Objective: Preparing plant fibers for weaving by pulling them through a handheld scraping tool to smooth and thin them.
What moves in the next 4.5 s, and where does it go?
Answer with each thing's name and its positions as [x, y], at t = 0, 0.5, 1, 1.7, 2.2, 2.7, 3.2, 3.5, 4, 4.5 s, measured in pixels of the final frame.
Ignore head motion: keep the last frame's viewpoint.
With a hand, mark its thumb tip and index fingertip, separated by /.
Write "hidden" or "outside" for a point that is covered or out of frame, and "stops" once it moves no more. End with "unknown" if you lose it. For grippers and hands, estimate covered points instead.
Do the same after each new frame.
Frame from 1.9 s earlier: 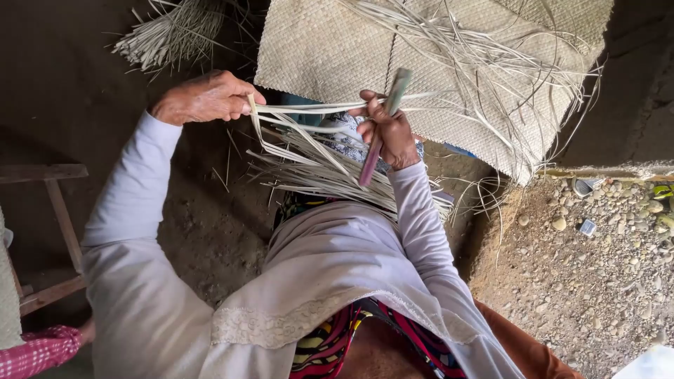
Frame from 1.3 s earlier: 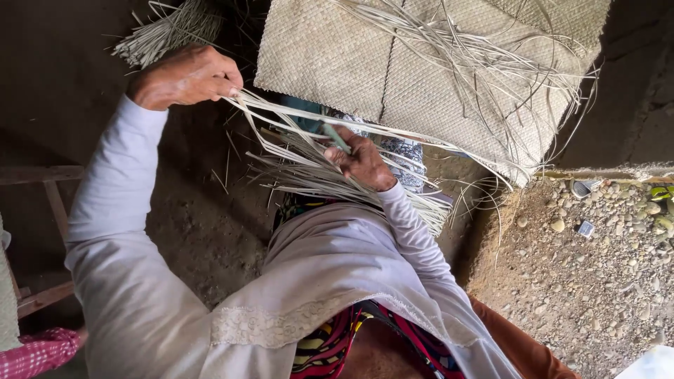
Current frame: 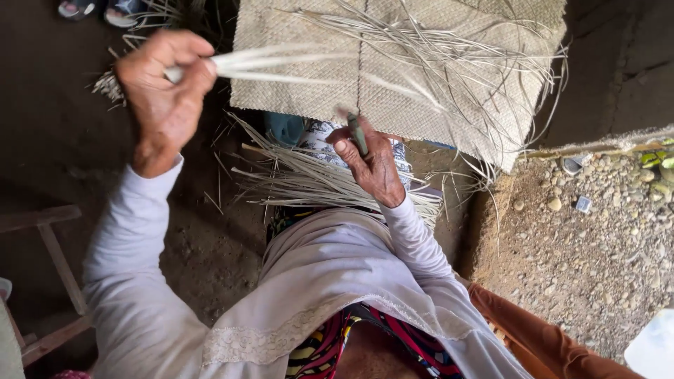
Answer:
green and maroon scraping tool: [359, 140] [335, 120] [324, 109] [538, 132] [555, 132] [371, 107] [348, 129] [352, 126] [435, 113] [390, 134]
small bunch of pale fiber strips: [290, 65] [388, 110] [397, 118] [400, 97] outside [429, 122] [411, 134] [418, 133] [313, 97] [281, 42]
left hand: [208, 56]/[210, 48] [306, 113]/[304, 102] [312, 121]/[300, 134] [275, 54]/[265, 69] [223, 7]/[231, 24] [334, 112]/[336, 108] [326, 138]/[305, 142] [336, 140]/[322, 157] [157, 106]/[141, 112] [265, 82]/[273, 104]
right hand: [339, 138]/[338, 126] [320, 107]/[327, 119] [304, 100]/[325, 102] [543, 108]/[537, 138] [590, 118]/[592, 122] [354, 93]/[377, 109] [337, 118]/[350, 145] [343, 117]/[355, 134] [437, 92]/[439, 112] [371, 120]/[398, 87]

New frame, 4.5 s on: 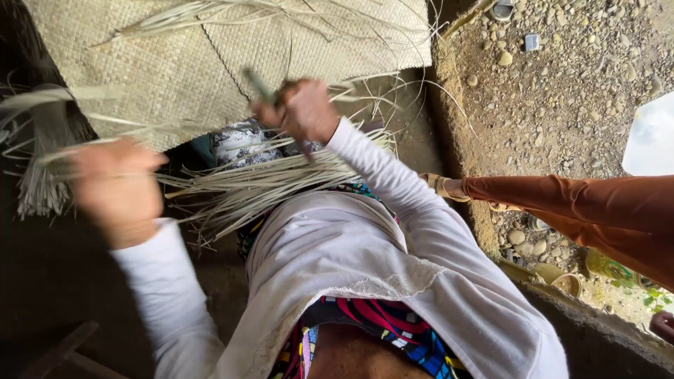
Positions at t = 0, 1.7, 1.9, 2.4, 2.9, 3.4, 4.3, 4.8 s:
green and maroon scraping tool: [277, 111] [355, 66] [241, 157] [289, 71] [477, 47] [456, 69] [510, 23] [488, 124]
small bunch of pale fiber strips: [68, 105] [167, 157] [226, 187] [180, 162] [65, 174] [5, 161] [346, 101] [306, 168]
left hand: [89, 153]/[115, 169] [200, 156]/[200, 170] [214, 150]/[216, 167] [216, 165]/[221, 181] [16, 189]/[31, 202] outside [191, 204]/[176, 201] [145, 257]/[129, 235]
right hand: [249, 108]/[251, 60] [367, 105]/[340, 43] [211, 162]/[212, 141] [262, 56]/[277, 38] [480, 17]/[480, 52] [459, 49]/[426, 48] outside [472, 117]/[483, 131]

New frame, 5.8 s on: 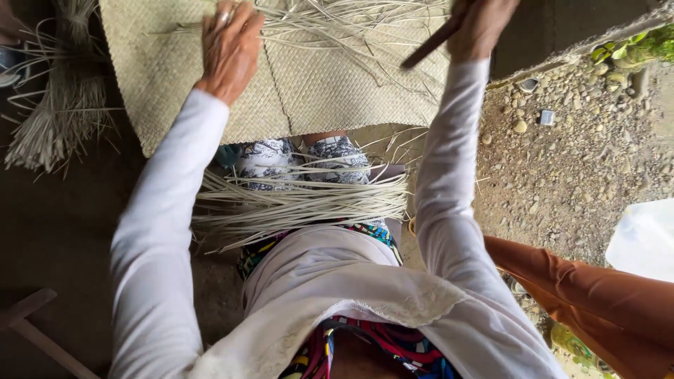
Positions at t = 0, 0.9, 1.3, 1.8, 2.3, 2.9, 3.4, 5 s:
green and maroon scraping tool: [451, 27] [336, 115] [357, 122] [350, 132] [391, 118] [346, 140] [348, 137] [418, 108]
small bunch of pale fiber strips: hidden [331, 84] [353, 92] [345, 91] [346, 102] [363, 98] [363, 84] [368, 102]
left hand: [252, 38]/[260, 18] [305, 116]/[302, 116] [330, 145]/[329, 150] [316, 138]/[316, 141] [314, 150]/[315, 156] [311, 145]/[314, 151] [318, 147]/[317, 144] [272, 146]/[276, 153]
right hand: [412, 22]/[399, 20] [323, 84]/[304, 84] [346, 95]/[338, 106] [322, 114]/[323, 125] [393, 81]/[370, 92] [318, 138]/[316, 137] [317, 128]/[327, 141] [424, 75]/[413, 86]

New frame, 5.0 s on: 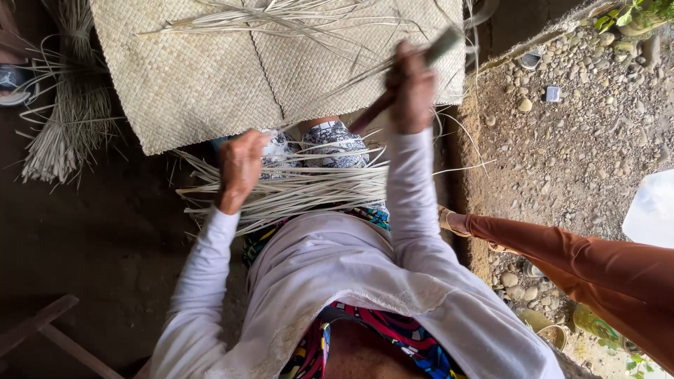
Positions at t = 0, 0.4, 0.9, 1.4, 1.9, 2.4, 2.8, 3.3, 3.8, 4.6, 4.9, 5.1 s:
green and maroon scraping tool: [402, 82] [364, 98] [316, 118] [356, 87] [304, 105] [291, 117] [301, 116] [411, 47] [296, 110] [280, 130] stops
small bunch of pale fiber strips: [353, 82] [276, 45] [293, 49] [291, 58] [318, 65] [322, 74] [337, 78] [321, 101] [286, 127] [341, 91] [344, 95] [346, 90]
left hand: [262, 135]/[268, 142] [235, 109]/[231, 130] [265, 101]/[255, 126] [271, 104]/[253, 131] [278, 119]/[273, 129] [289, 130]/[281, 142] [284, 127]/[276, 147] [246, 159]/[249, 172] [264, 139]/[255, 159] [278, 140]/[259, 157] [279, 138]/[257, 158] [278, 142]/[272, 153]

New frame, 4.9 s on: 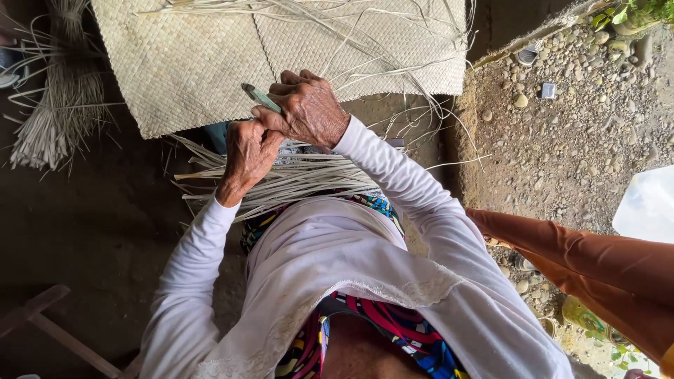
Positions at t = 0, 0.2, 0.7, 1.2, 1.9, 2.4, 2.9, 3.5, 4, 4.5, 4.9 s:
green and maroon scraping tool: [282, 113] [281, 111] [334, 60] [480, 28] [274, 139] [344, 50] [323, 79] [288, 126] [386, 26] [380, 61] [280, 145]
small bunch of pale fiber strips: [348, 81] [350, 76] [312, 90] [324, 89] [334, 89] [313, 100] [291, 99] [348, 86] [328, 108] [297, 136] [345, 90]
left hand: [281, 124]/[259, 144] [280, 128]/[273, 139] [277, 144]/[278, 162] [217, 171]/[217, 186] [269, 151]/[264, 161] [265, 177]/[256, 198] [249, 161]/[258, 174] [273, 145]/[274, 152] [273, 192]/[272, 208] [272, 175]/[260, 195] [272, 161]/[264, 179]
right hand: [256, 111]/[281, 111] [254, 99]/[282, 104] [311, 40]/[319, 5] [379, 2]/[401, 26] [253, 135]/[280, 140] [326, 25]/[345, 45] unknown

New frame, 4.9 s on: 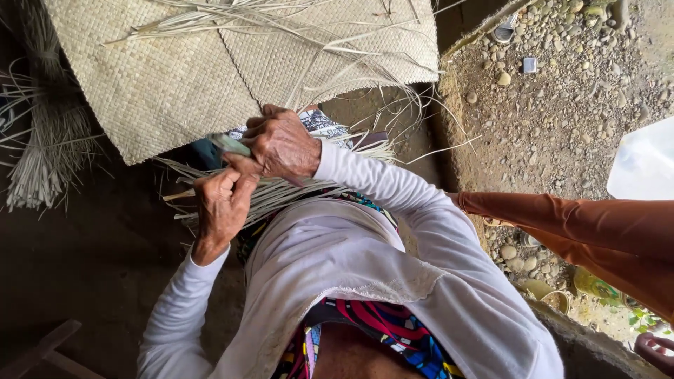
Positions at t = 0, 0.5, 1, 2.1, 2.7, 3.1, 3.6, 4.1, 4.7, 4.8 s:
green and maroon scraping tool: [253, 156] [329, 48] [256, 124] [350, 21] [271, 112] [249, 99] [350, 13] [304, 61] [287, 56] [318, 29]
small bunch of pale fiber strips: [311, 93] [257, 120] [239, 140] [294, 95] [239, 178] [248, 150] [302, 101] [255, 128] [267, 104] [281, 100]
left hand: [249, 173]/[244, 192] [170, 214]/[173, 222] [241, 144]/[224, 129] [252, 163]/[256, 175] [229, 132]/[232, 132] [239, 134]/[248, 141] [269, 183]/[272, 197] [247, 157]/[240, 179] [252, 157]/[236, 181] [252, 167]/[225, 194]
right hand: [227, 160]/[261, 160] [312, 36]/[333, 45] [228, 114]/[266, 118] outside/[357, 12] [241, 117]/[249, 106] [225, 89]/[246, 89] outside [291, 43]/[285, 40] [263, 31]/[292, 48] [296, 6]/[321, 28]

